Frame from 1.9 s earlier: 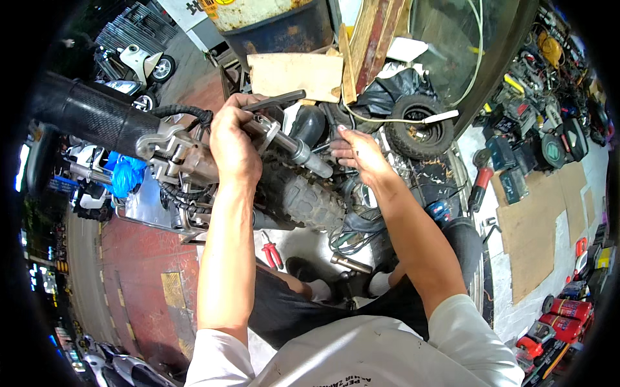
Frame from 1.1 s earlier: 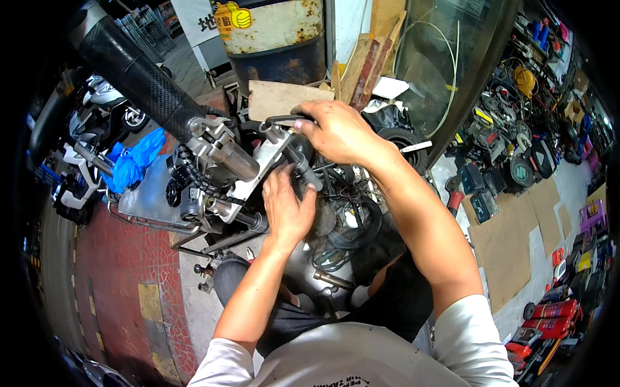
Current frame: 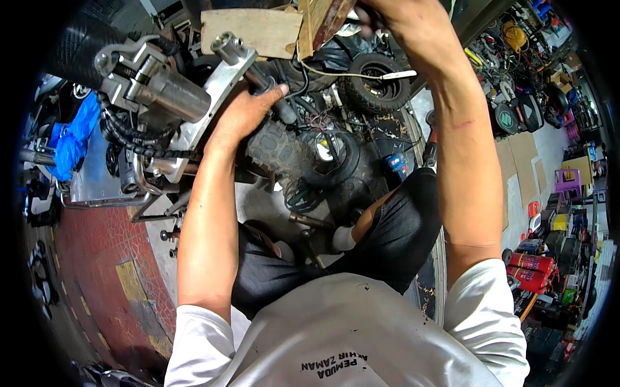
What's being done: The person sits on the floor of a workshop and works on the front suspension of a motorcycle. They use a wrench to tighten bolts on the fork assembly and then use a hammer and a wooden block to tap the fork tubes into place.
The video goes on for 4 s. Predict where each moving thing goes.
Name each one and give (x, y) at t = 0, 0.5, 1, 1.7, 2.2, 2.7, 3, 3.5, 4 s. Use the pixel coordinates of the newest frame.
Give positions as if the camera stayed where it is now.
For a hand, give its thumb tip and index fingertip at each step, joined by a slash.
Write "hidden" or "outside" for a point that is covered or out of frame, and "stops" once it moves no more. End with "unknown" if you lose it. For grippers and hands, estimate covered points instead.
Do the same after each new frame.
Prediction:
ball-peen hammer: (313, 253) hidden hidden (308, 203) hidden hidden hidden hidden hidden
left hand: (288, 87)/(268, 90) (268, 87)/(256, 99) (290, 87)/(281, 102) (274, 92)/(251, 96) (268, 103)/(249, 103) (282, 102)/(245, 104) (283, 104)/(258, 90) (275, 114)/(253, 102) (276, 114)/(259, 108)
right hand: outside (350, 159)/(349, 160) (305, 231)/(310, 226) (286, 211)/(294, 207) (288, 220)/(297, 219) (286, 219)/(299, 221) (291, 222)/(298, 224) (293, 234)/(294, 233) (304, 163)/(307, 168)

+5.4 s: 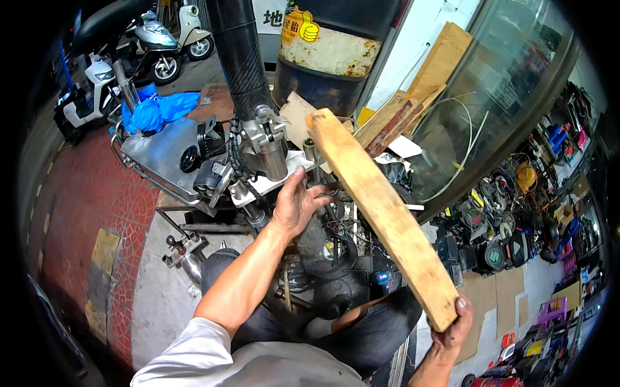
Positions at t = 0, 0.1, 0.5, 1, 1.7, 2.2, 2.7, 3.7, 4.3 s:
long pale wooden plank: (386, 215) (371, 218) (330, 210) (292, 216) (297, 192) (288, 201) (288, 213) (284, 205) (279, 210)
ball-peen hammer: (287, 288) (287, 288) (287, 288) (287, 288) (335, 255) (374, 224) (326, 110) (349, 39) (328, 60)
left hand: (299, 166)/(321, 169) (304, 165)/(322, 159) (292, 159)/(332, 166) (291, 160)/(313, 161) (285, 171)/(306, 171) (294, 162)/(311, 175) (295, 170)/(309, 178) (290, 177)/(303, 186) (286, 179)/(300, 183)
right hand: (466, 295)/(447, 286) (446, 289)/(424, 280) (332, 288)/(329, 280) (302, 286)/(305, 291) (264, 294)/(263, 300) (373, 242)/(375, 245) (344, 119)/(362, 122) (368, 62)/(383, 74) (347, 77)/(364, 82)

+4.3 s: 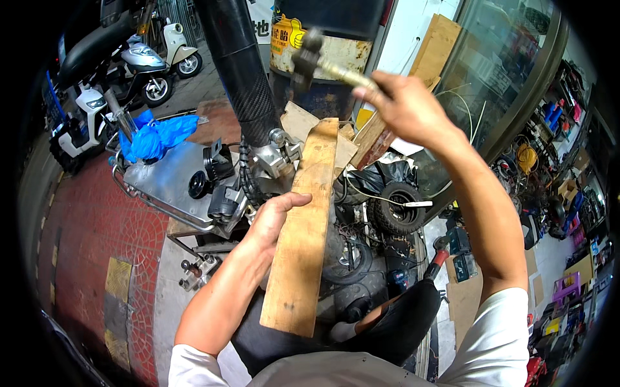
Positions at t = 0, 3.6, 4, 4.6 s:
long pale wooden plank: (304, 229) (271, 228) (272, 229) (321, 198)
ball-peen hammer: (341, 74) (352, 141) (383, 171) (408, 197)
left hand: (306, 195)/(319, 198) (282, 185)/(298, 198) (285, 183)/(300, 202) (321, 188)/(328, 190)
right hand: (359, 89)/(375, 91) (379, 142)/(376, 137) (403, 75)/(402, 83) (387, 194)/(386, 207)

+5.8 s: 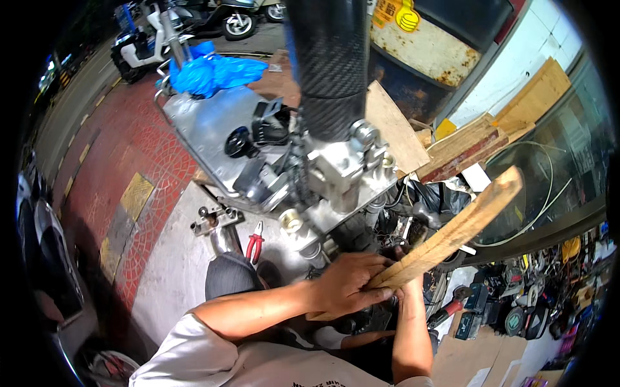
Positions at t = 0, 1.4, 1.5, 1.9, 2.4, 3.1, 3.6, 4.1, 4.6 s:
long pale wooden plank: (436, 247) (340, 333) (340, 333) (377, 333) (401, 315) (403, 318) (393, 319) stops
ball-peen hammer: (412, 247) (410, 259) (416, 261) (540, 317) (344, 203) (427, 64) hidden hidden (461, 21)
left hand: (387, 293)/(383, 282) (350, 344)/(361, 332) (350, 346)/(362, 334) (382, 345)/(403, 337) (417, 328)/(429, 331) (422, 334)/(434, 333) (412, 336)/(425, 336) (406, 337)/(419, 333) (407, 335)/(420, 335)
right hand: (400, 249)/(403, 249) (392, 262)/(388, 266) (397, 264)/(394, 269) (509, 363)/(510, 343) (366, 265)/(391, 263) (459, 223)/(494, 201) (541, 152)/(534, 179) (600, 130)/(572, 164) (497, 215)/(497, 217)

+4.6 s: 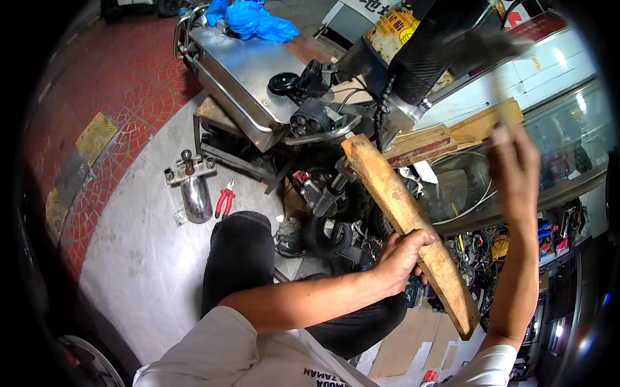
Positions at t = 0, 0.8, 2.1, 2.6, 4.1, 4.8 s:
ball-peen hammer: (500, 92) (420, 149) (411, 141) (413, 142) (471, 90) (559, 100)
right hand: (500, 134)/(494, 144) (456, 164)/(458, 163) (443, 170)/(446, 165) (442, 176)/(445, 173) (477, 117)/(473, 130) (542, 116)/(516, 121)

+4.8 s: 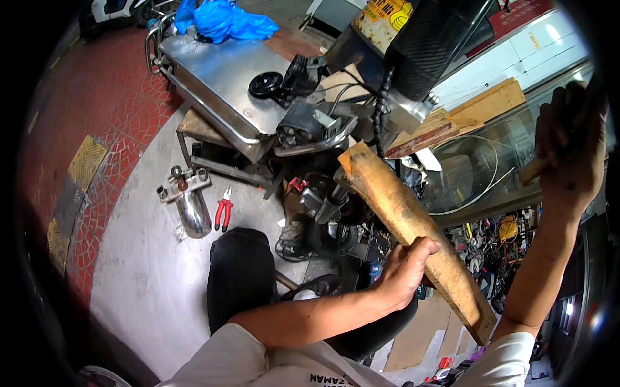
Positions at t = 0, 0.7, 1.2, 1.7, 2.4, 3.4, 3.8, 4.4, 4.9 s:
long pale wooden plank: (418, 237) (426, 245) (423, 240) (422, 237) (430, 238) (425, 247) (437, 213) (438, 202) (437, 206)
ball-peen hammer: (586, 102) (406, 154) hidden (561, 45) (517, 57) (487, 258) (485, 249) (496, 131) (456, 105)
left hand: (435, 246)/(437, 241) (432, 246)/(435, 240) (434, 244)/(438, 242) (431, 241)/(435, 246) (439, 241)/(443, 243) (436, 261)/(436, 258) (445, 210)/(446, 207) (440, 183)/(443, 183) (437, 185)/(443, 183)
right hand: (568, 119)/(536, 121) (440, 157)/(450, 162) (531, 117)/(512, 115) (540, 69)/(525, 108) (487, 134)/(490, 135) (478, 264)/(476, 271) (480, 254)/(477, 253) (502, 150)/(500, 156) (465, 120)/(467, 135)

